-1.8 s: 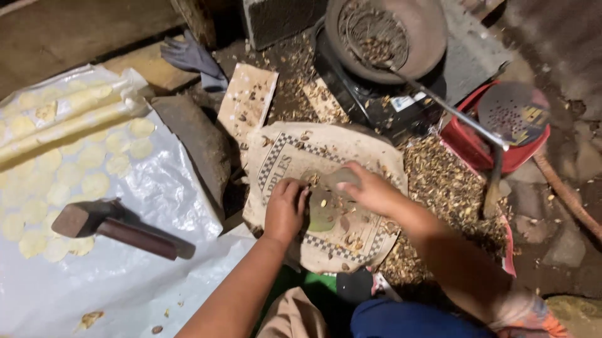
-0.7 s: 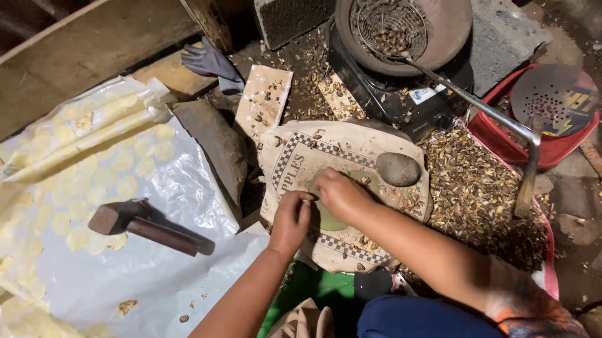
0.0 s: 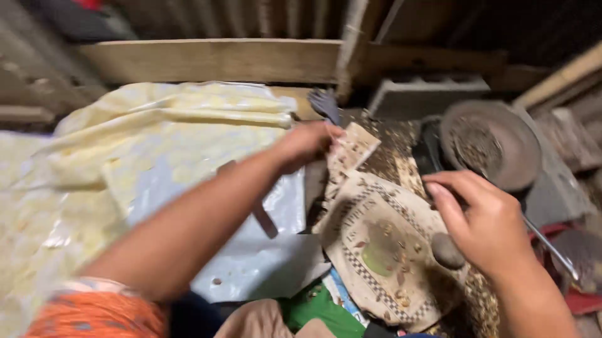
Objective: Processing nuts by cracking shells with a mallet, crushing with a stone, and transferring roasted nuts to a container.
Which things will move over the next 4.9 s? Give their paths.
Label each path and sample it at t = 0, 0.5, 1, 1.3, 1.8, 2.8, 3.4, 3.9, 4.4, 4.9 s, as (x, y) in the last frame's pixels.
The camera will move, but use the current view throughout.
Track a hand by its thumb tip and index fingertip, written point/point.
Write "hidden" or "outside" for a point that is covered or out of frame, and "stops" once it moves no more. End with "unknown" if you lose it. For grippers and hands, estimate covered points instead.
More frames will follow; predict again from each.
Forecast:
mallet with brown handle: (259, 214) (229, 173) (314, 137) (287, 147) (300, 145) (294, 141) (303, 122) (280, 151) (299, 129) (284, 121)
left hand: (330, 138)/(339, 139) (173, 131)/(184, 141) (287, 156)/(288, 156) (254, 147)/(254, 141) (253, 149)/(258, 148) (227, 149)/(228, 146) (264, 159)/(266, 144) (216, 155)/(217, 151) (267, 161)/(268, 144) (222, 140)/(214, 123)
right hand: (429, 192)/(424, 180) (226, 191)/(242, 182) (307, 153)/(318, 156) (283, 155)/(301, 158) (293, 158)/(309, 161) (287, 155)/(307, 155) (284, 143)/(294, 140) (271, 164)/(290, 162) (283, 150)/(292, 150) (273, 137)/(293, 143)

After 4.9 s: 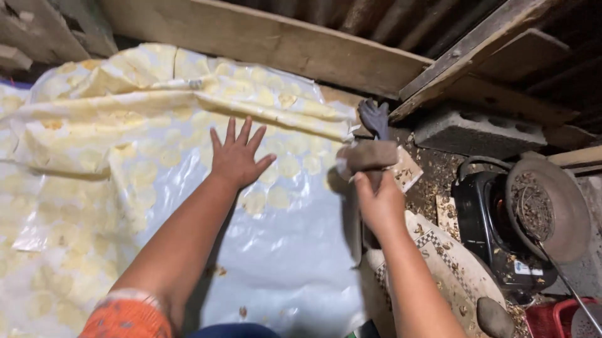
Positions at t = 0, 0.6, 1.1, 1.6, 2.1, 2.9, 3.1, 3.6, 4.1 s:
mallet with brown handle: (369, 160) (340, 162) (345, 179) stops
long-handled wire strainer: (539, 233) (539, 233) (539, 233) (539, 233) (546, 229) (535, 221) stops
white plastic sheet with flattened chips: (198, 188) (203, 184) (196, 192) (233, 146) stops
left hand: (274, 157)/(263, 130) (273, 140)/(260, 119) (288, 317)/(304, 299) (222, 311)/(232, 297) (273, 212)/(280, 174) (460, 308)/(464, 297) (460, 294)/(465, 284) (471, 242)/(486, 251) (456, 310)/(465, 303)
right hand: (352, 177)/(368, 184) (335, 176)/(354, 175) (316, 262)/(317, 259) (425, 288)/(423, 293) (591, 300)/(598, 309) (521, 202)/(535, 203) (515, 211)/(518, 206) (526, 253)/(519, 241) (483, 331)/(490, 311)

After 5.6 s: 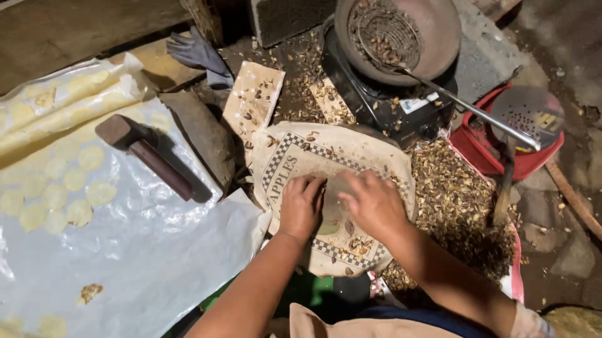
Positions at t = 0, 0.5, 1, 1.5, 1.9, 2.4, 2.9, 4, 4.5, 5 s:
rounded grey stone: (346, 185) (349, 186) (342, 176) (324, 178) (334, 182) (326, 175) (331, 188) (326, 172) (320, 173) (310, 167)
left hand: (323, 190)/(324, 178) (332, 189)/(326, 181) (316, 186)/(316, 180) (309, 189)/(308, 176) (315, 184)/(312, 178) (303, 185)/(307, 176) (315, 184)/(313, 179) (312, 183)/(306, 175) (303, 181)/(302, 165) (319, 205)/(291, 172)
right hand: (345, 194)/(347, 172) (350, 193)/(348, 171) (343, 185)/(343, 165) (324, 192)/(322, 171) (333, 191)/(332, 170) (328, 179)/(329, 159) (330, 194)/(331, 172) (328, 185)/(326, 159) (322, 188)/(323, 169) (312, 181)/(309, 158)

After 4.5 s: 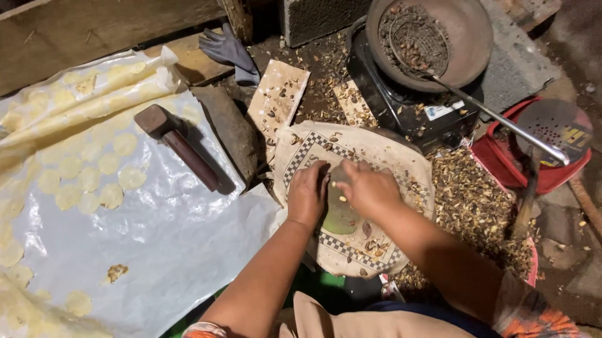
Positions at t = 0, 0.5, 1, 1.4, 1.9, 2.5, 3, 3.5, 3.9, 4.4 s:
rounded grey stone: (342, 177) (334, 170) (336, 180) (379, 183) (382, 185) (382, 185) (382, 185) (382, 185) (377, 184) (396, 191)
left hand: (325, 183)/(326, 168) (340, 208)/(314, 174) (340, 213)/(318, 175) (347, 266)/(338, 260) (341, 318)/(336, 314) (317, 293)/(312, 285) (332, 216)/(334, 217) (343, 223)/(347, 228) (335, 215)/(342, 214) (321, 192)/(330, 208)
right hand: (343, 191)/(345, 173) (334, 184)/(333, 161) (341, 192)/(340, 169) (370, 213)/(367, 198) (348, 196)/(353, 193) (376, 211)/(375, 209) (367, 221)/(365, 215) (375, 221)/(372, 220) (368, 200)/(366, 175) (356, 203)/(357, 204)

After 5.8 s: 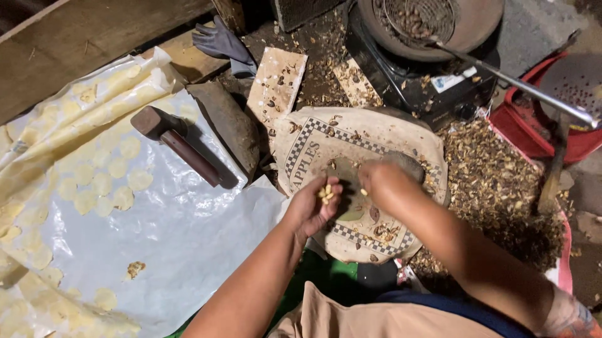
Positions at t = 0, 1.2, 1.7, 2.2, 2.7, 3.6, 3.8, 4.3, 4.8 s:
mallet with brown handle: (171, 141) (171, 141) (171, 141) (148, 138) (135, 125) (130, 145) (95, 111) (127, 135) (149, 155)
handful of pale shelled nut kernels: (326, 194) (341, 210) (34, 199) (72, 206) (93, 209) stops
left hand: (321, 176)/(336, 178) (338, 189)/(353, 187) (15, 164)/(65, 167) (116, 186)/(114, 176) (117, 172)/(121, 163) (126, 175)/(121, 175) (142, 168)/(137, 166) (90, 196)/(86, 190) (127, 197)/(120, 185)
right hand: (366, 189)/(361, 188) (366, 196)/(363, 183) (220, 173)/(217, 163) (125, 156)/(150, 132) (127, 152)/(154, 142) (124, 168)/(150, 156) (81, 157)/(105, 146) (118, 161)/(148, 141) (140, 175)/(165, 159)

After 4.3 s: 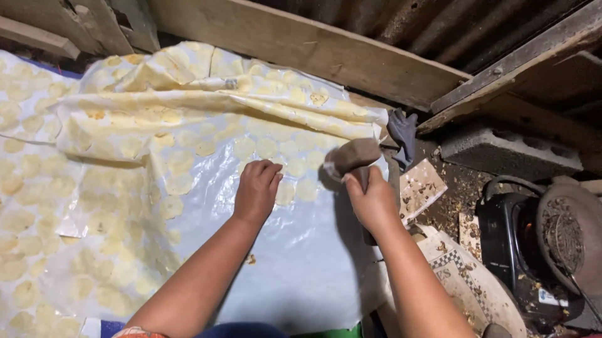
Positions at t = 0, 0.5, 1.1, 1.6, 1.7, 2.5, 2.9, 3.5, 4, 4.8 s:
mallet with brown handle: (354, 161) (349, 185) (340, 200) (353, 195) (383, 192) (336, 213) (375, 210) (347, 208) (319, 223) (360, 222)
left hand: (283, 176)/(282, 169) (311, 202)/(318, 191) (283, 183)/(276, 171) (310, 200)/(305, 197) (324, 210)/(318, 204) (280, 187)/(276, 184) (311, 213)/(307, 210) (289, 209)/(295, 196) (261, 197)/(261, 187) (291, 216)/(297, 201)
right hand: (345, 180)/(364, 178) (344, 199)/(359, 198) (334, 217)/(353, 211) (344, 215)/(360, 219) (366, 217)/(380, 227) (332, 228)/(353, 223) (345, 237)/(365, 232) (331, 228)/(349, 235) (315, 240)/(333, 232) (330, 246)/(340, 259)

